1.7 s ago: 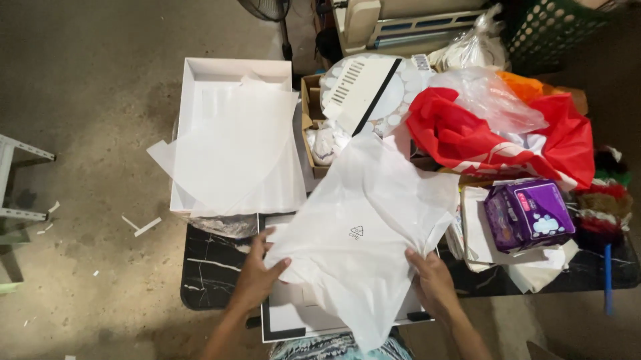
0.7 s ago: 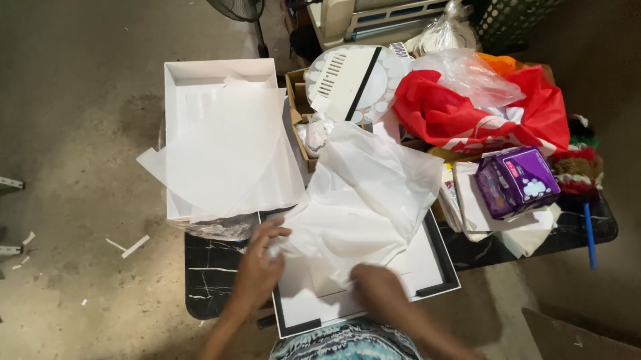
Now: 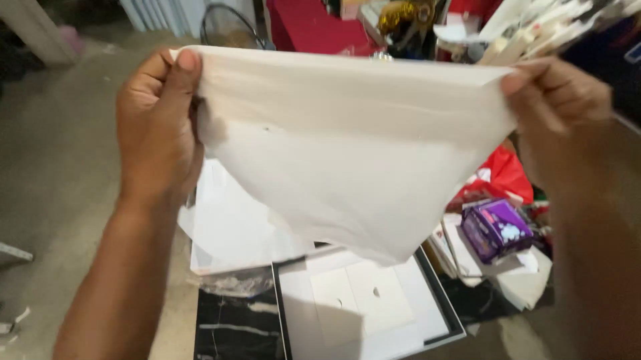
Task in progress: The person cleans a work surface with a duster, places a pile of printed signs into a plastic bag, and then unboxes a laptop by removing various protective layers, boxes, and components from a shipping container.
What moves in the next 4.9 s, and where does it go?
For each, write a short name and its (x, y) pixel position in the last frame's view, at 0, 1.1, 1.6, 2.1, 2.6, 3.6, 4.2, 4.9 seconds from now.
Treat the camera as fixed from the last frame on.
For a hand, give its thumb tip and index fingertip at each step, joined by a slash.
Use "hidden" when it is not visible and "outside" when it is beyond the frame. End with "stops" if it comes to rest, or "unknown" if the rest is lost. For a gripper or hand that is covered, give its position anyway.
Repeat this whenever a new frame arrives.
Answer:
translucent white CPE plastic sleeve: (351, 145) (306, 244) (324, 272) (329, 282) (324, 300) (317, 273) (329, 218) (342, 224)
left hand: (201, 60)/(214, 80) (225, 192)/(235, 195) (260, 261)/(248, 252) outside/(308, 351) outside (260, 277)/(260, 281) (249, 246)/(249, 226) (261, 237)/(248, 219)
right hand: (517, 79)/(500, 91) (396, 292)/(374, 274) (392, 287)/(391, 284) (406, 306)/(402, 298) (434, 352)/(425, 332) (389, 259)/(382, 266) (435, 232)/(416, 223) (440, 216)/(447, 202)

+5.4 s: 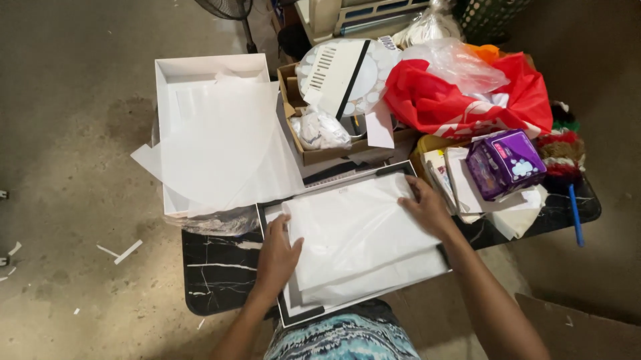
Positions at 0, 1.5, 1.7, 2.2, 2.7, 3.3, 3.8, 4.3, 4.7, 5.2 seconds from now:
smooth white protective paper sheet: (212, 143) (212, 143) (239, 133) (185, 79) (230, 233) (343, 239) (349, 239) stops
left hand: (301, 240)/(283, 213) (192, 167)/(160, 165) (189, 165)/(180, 165) (149, 163)/(133, 164) (184, 253)/(164, 243) (246, 226)/(241, 227) (274, 236)/(258, 221) (300, 257)/(282, 229) (315, 273)/(289, 228) (281, 213)/(272, 189)
right hand: (399, 200)/(406, 178) (363, 235)/(371, 204) (360, 241)/(366, 209) (344, 227)/(349, 199) (301, 212)/(305, 183) (420, 225)/(417, 229) (417, 241)/(423, 227) (385, 255)/(395, 226) (369, 232)/(382, 197) (364, 244)/(374, 216)

